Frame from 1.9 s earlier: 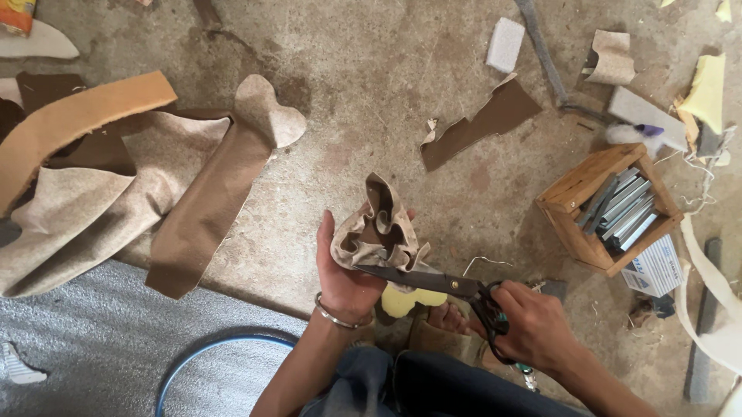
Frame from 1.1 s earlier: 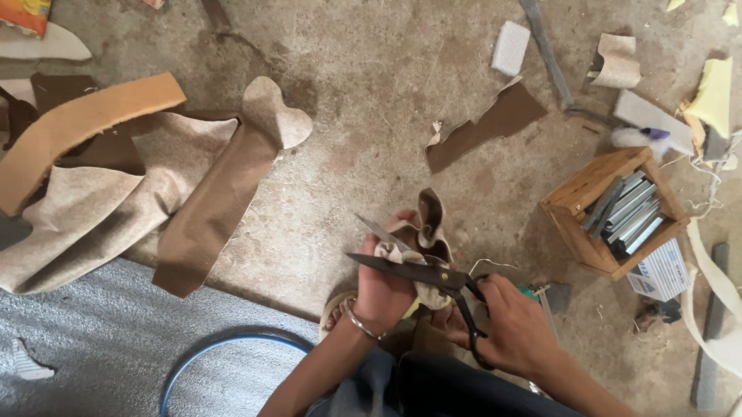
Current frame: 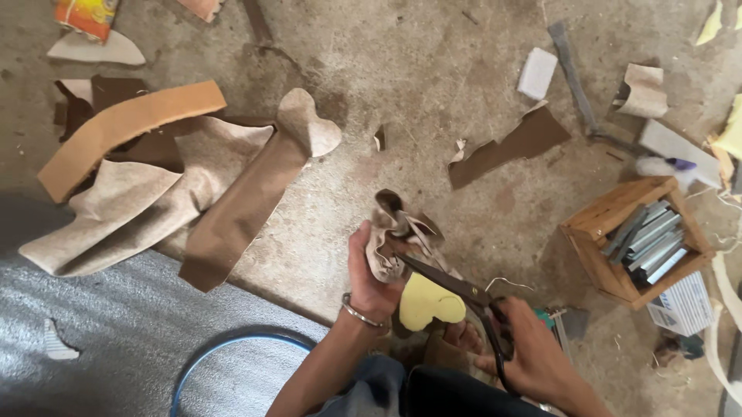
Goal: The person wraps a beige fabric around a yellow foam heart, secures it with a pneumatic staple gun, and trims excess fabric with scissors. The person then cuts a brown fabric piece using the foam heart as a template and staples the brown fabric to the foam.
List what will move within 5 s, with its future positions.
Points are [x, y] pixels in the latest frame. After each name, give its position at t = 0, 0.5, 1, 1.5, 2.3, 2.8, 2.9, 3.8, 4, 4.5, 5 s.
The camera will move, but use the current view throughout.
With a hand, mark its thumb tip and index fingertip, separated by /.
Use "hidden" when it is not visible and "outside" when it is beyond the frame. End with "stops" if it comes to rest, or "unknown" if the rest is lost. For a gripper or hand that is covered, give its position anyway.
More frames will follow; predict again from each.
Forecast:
large black scissors: [470, 292] [436, 306] [440, 313] [439, 307] [439, 301] [440, 307] [447, 306] [475, 305] [469, 303] [467, 301] [450, 302]
beige fabric-covered heart: [397, 243] [366, 239] [351, 231] [363, 238] [383, 244] [383, 241] [386, 244] [406, 263] [399, 261] [402, 264] [419, 272]
left hand: [367, 228]/[402, 219] [351, 237]/[335, 199] [326, 233]/[343, 194] [320, 228]/[359, 205] [355, 216]/[382, 204] [353, 225]/[362, 189] [357, 215]/[384, 192] [392, 232]/[426, 214] [382, 225]/[420, 210] [390, 226]/[417, 220] [406, 235]/[428, 231]
right hand: [477, 363]/[492, 308] [448, 371]/[457, 334] [453, 382]/[460, 331] [455, 358]/[468, 338] [452, 348]/[466, 337] [448, 366]/[464, 322] [452, 359]/[475, 315] [489, 350]/[518, 305] [478, 354]/[503, 303] [477, 357]/[502, 309] [455, 360]/[482, 306]

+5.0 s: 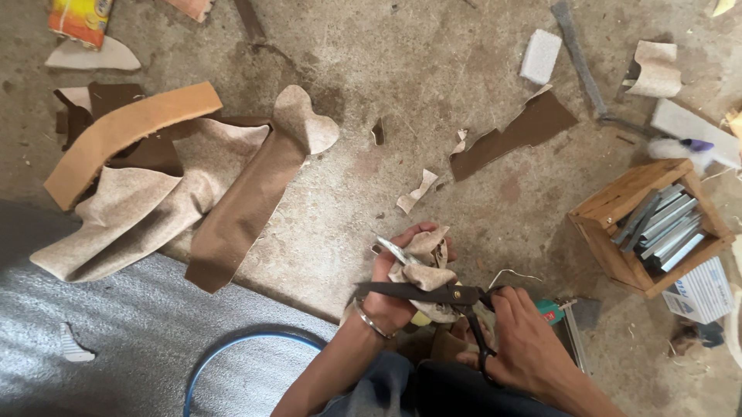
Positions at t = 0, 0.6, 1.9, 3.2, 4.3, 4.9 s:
large black scissors: [457, 295] [445, 296] [460, 311] [483, 305] [448, 288] [448, 284]
beige fabric-covered heart: [423, 266] [417, 269] [369, 233] [378, 225] [395, 235] [396, 240]
left hand: [408, 229]/[431, 224] [403, 233]/[426, 228] [347, 226]/[353, 183] [331, 202]/[371, 175] [352, 222]/[394, 192] [353, 226]/[400, 197]
right hand: [463, 354]/[490, 299] [462, 338]/[483, 307] [482, 368]/[490, 335] [484, 368]/[500, 315] [459, 336]/[476, 315] [450, 327]/[473, 306]

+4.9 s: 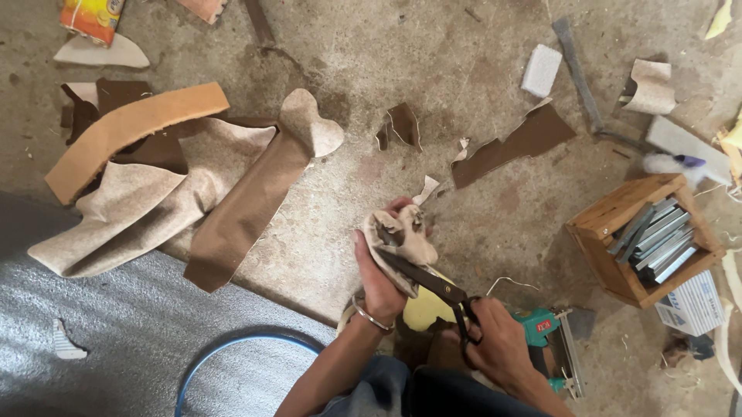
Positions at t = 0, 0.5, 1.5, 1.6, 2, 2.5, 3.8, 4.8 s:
large black scissors: [446, 291] [446, 282] [508, 246] stops
beige fabric-covered heart: [397, 246] [405, 261] [457, 264] [471, 264] [465, 273] [440, 310] [319, 125] [319, 125]
yellow foam heart: [430, 303] [430, 303] [430, 303] [430, 303] [430, 303] [430, 299] [406, 294] [449, 232]
large brown fabric sheet with beige backing: [203, 195] [203, 195] [203, 195] [203, 195] [203, 195] [203, 195] [160, 198] [247, 206]
left hand: [355, 230]/[401, 203] [365, 230]/[410, 215] [452, 285]/[445, 243] [448, 277]/[448, 245] [444, 292]/[422, 250] [416, 305]/[400, 272] [173, 192]/[150, 182] [346, 258]/[338, 231]
right hand: [447, 334]/[470, 313] [451, 320]/[467, 313] [468, 301]/[477, 278] [443, 314]/[444, 299] [426, 336]/[428, 295] [448, 313]/[457, 290] [432, 303]/[433, 278] [471, 228]/[480, 216]

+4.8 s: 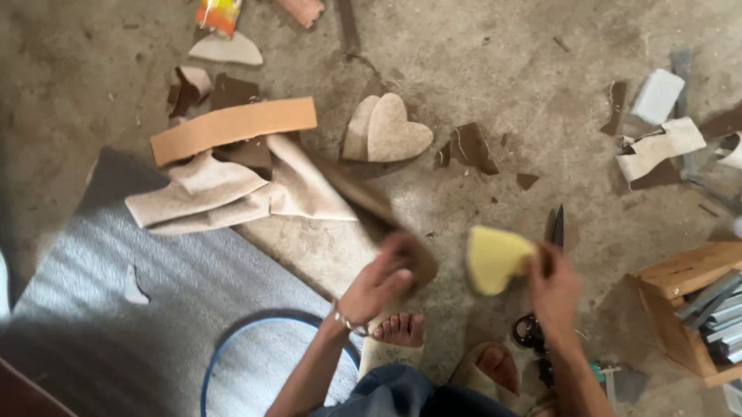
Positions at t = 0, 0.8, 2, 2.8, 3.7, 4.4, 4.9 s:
large black scissors: [545, 284] [545, 284] [545, 284] [545, 284] [545, 284] [545, 284] [542, 329]
yellow foam heart: [499, 258] [533, 243] [511, 244] hidden hidden [506, 253] [440, 276]
large brown fabric sheet with beige backing: [307, 197] [357, 198] [379, 251] [468, 265] [653, 145] [567, 212] [556, 215]
long orange-tan strip: [232, 124] [232, 124] [271, 192] [253, 180] stops
left hand: [393, 264]/[388, 236] [357, 186]/[360, 181] [324, 233]/[335, 209] [383, 247]/[406, 217] [472, 236]/[489, 219] [445, 316]/[429, 309] [404, 213]/[379, 203]
right hand: [524, 259]/[535, 248] [532, 251]/[534, 235] [513, 275]/[507, 255] [658, 372]/[669, 362] outside [532, 270]/[542, 237] [523, 342]/[548, 330]

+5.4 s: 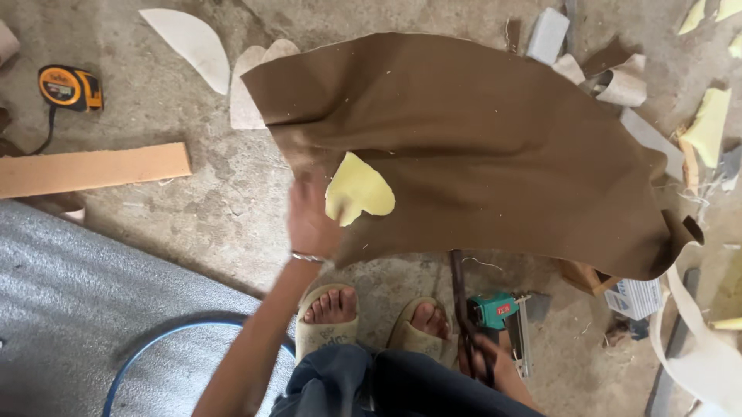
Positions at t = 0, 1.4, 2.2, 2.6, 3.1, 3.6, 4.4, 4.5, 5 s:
large black scissors: [463, 307] [431, 270] [405, 223] [381, 202] [361, 165] [331, 142] [392, 134] [413, 123] [463, 128]
large brown fabric sheet with beige backing: [475, 156] [459, 156] [454, 157] [457, 163] [460, 166] [464, 169] [537, 170] [545, 171] [559, 183]
left hand: [343, 198]/[317, 161] [410, 280]/[410, 267] [411, 292]/[412, 280] [412, 294]/[413, 284] [413, 291]/[415, 279] [417, 295]/[418, 284] [349, 113]/[345, 38] [317, 134]/[325, 68] [270, 109]/[266, 98]
right hand: [475, 342]/[463, 332] [441, 310]/[454, 316] [430, 267]/[441, 274] [423, 240]/[439, 248] [418, 215]/[431, 222] [408, 195]/[422, 203] [426, 177]/[441, 185] [440, 177]/[461, 182] [408, 232]/[432, 210]

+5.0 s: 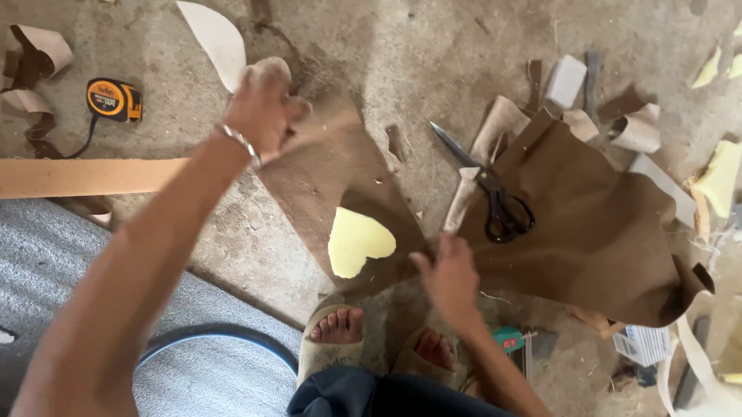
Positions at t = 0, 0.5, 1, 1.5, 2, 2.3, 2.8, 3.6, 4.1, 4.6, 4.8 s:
large black scissors: [487, 180] [487, 180] [482, 182] [451, 256] [383, 299] [369, 284] [362, 273] [348, 236] [383, 269] stops
yellow foam heart: [358, 242] [415, 210] [396, 196] [397, 195] [394, 197] [394, 197] [394, 197] [394, 197] [394, 197] [391, 200] [394, 203]
square brown fabric piece: hidden hidden hidden hidden hidden hidden hidden [385, 188] [385, 188] [399, 187] [401, 192]
square brown fabric piece: hidden hidden hidden hidden hidden hidden hidden [299, 237] [250, 266] stops
left hand: [295, 130]/[292, 120] [265, 166]/[245, 155] [251, 267]/[246, 252] [326, 273]/[334, 283] [310, 282]/[314, 276] [308, 274]/[316, 270] [310, 281]/[320, 280] [316, 293]/[322, 299] [362, 221]/[340, 189] [384, 181]/[367, 153] [386, 200]/[382, 179]
right hand: [418, 257]/[442, 238] [480, 178]/[493, 164] [504, 227]/[515, 206] [492, 290]/[474, 296] [424, 345]/[423, 350] [387, 317]/[391, 322] [375, 303]/[386, 311] [365, 268]/[379, 274] [405, 313]/[415, 293] [411, 233]/[427, 209] [399, 223]/[415, 191]

